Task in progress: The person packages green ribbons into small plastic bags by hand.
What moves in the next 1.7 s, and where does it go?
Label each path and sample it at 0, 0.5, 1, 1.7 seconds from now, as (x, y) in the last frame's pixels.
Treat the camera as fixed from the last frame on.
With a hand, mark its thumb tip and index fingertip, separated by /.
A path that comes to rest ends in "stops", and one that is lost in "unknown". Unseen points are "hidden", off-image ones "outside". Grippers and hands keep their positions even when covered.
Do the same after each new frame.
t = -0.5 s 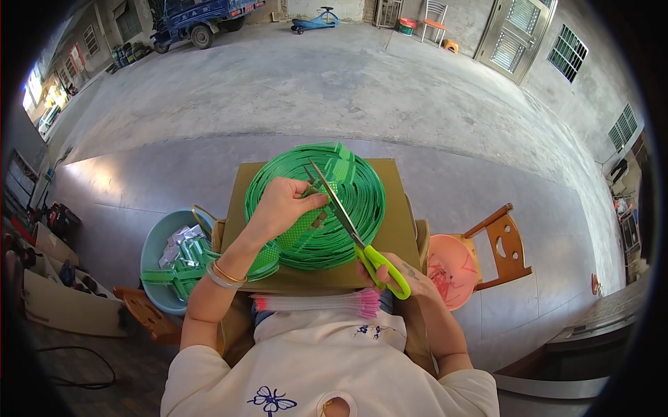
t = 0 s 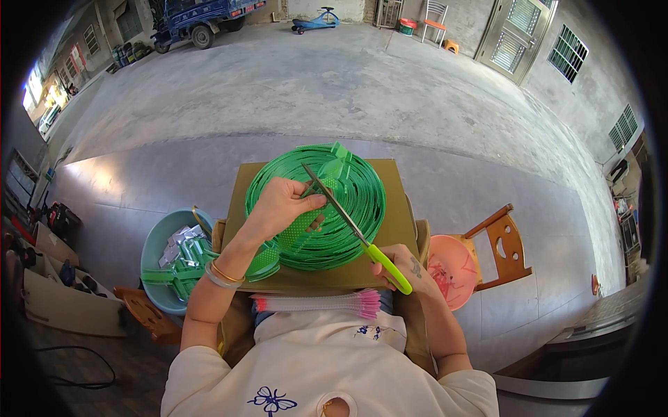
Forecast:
scissors with lime-green handles: (368, 245) (411, 210) (396, 238) (399, 237)
green polka-dot ribbon strip: (294, 231) (290, 223) (183, 195) (295, 204)
left hand: (324, 197)/(326, 199) (318, 195)/(319, 200) (187, 150)/(196, 158) (339, 182)/(342, 177)
right hand: (374, 270)/(373, 272) (404, 224)/(411, 231) (389, 234)/(399, 223) (415, 109)/(403, 115)

